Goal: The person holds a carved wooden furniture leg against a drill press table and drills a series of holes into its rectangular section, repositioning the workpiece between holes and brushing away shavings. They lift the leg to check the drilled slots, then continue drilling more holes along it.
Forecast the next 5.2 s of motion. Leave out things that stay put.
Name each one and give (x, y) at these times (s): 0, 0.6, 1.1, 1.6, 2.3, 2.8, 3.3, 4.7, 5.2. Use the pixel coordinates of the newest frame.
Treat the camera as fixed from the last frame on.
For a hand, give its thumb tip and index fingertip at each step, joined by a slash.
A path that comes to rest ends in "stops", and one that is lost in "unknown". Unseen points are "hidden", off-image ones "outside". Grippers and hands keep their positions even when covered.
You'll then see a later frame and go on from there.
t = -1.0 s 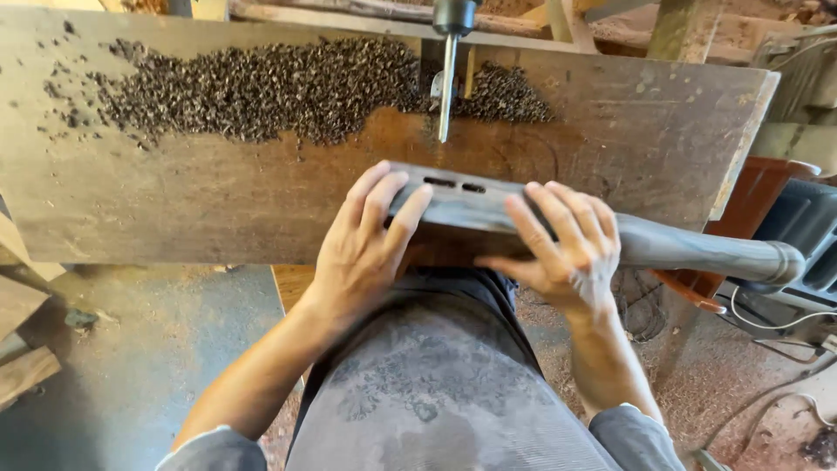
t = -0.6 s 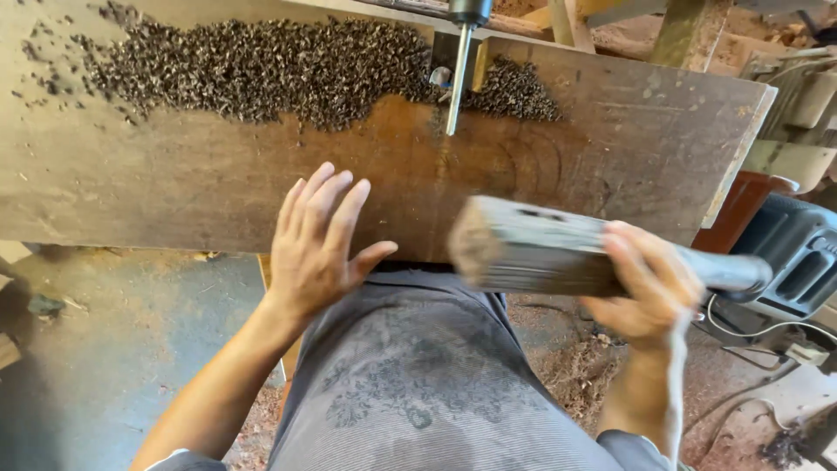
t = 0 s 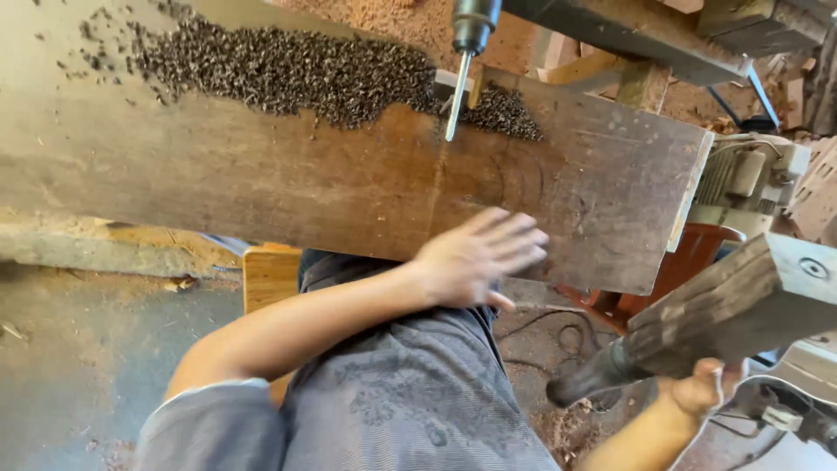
dark carved wooden furniture leg: (687, 327) (572, 331) (459, 334) (482, 332) (594, 249) (592, 240) stops
left hand: (508, 312)/(537, 247) (261, 266)/(195, 240) (448, 383)/(446, 308) (436, 331)/(448, 285) (422, 254)/(437, 227) (418, 250)/(435, 215) (421, 252)/(435, 215) (421, 246)/(436, 208) (424, 246)/(439, 206)

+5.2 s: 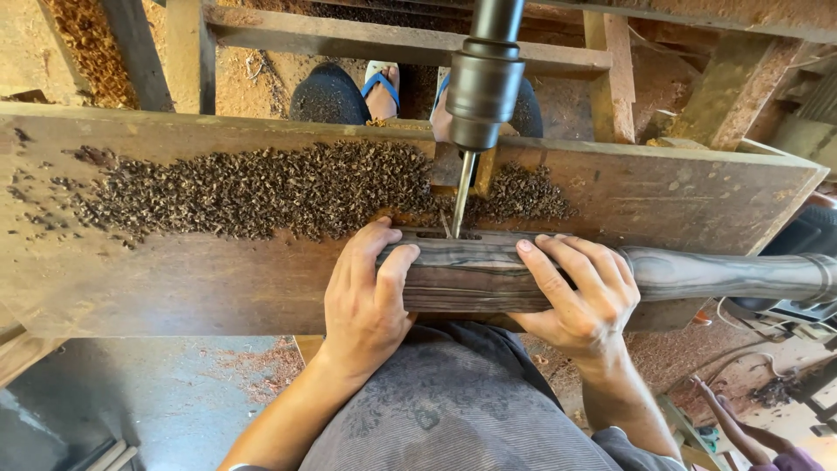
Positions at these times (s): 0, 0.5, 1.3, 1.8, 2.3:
left hand: (402, 280)/(409, 246) (400, 282)/(409, 245) (400, 277)/(409, 239) (395, 277)/(405, 236) (396, 296)/(404, 259)
right hand: (502, 279)/(525, 242) (507, 278)/(525, 240) (512, 273)/(528, 234) (513, 278)/(526, 233) (506, 298)/(519, 254)

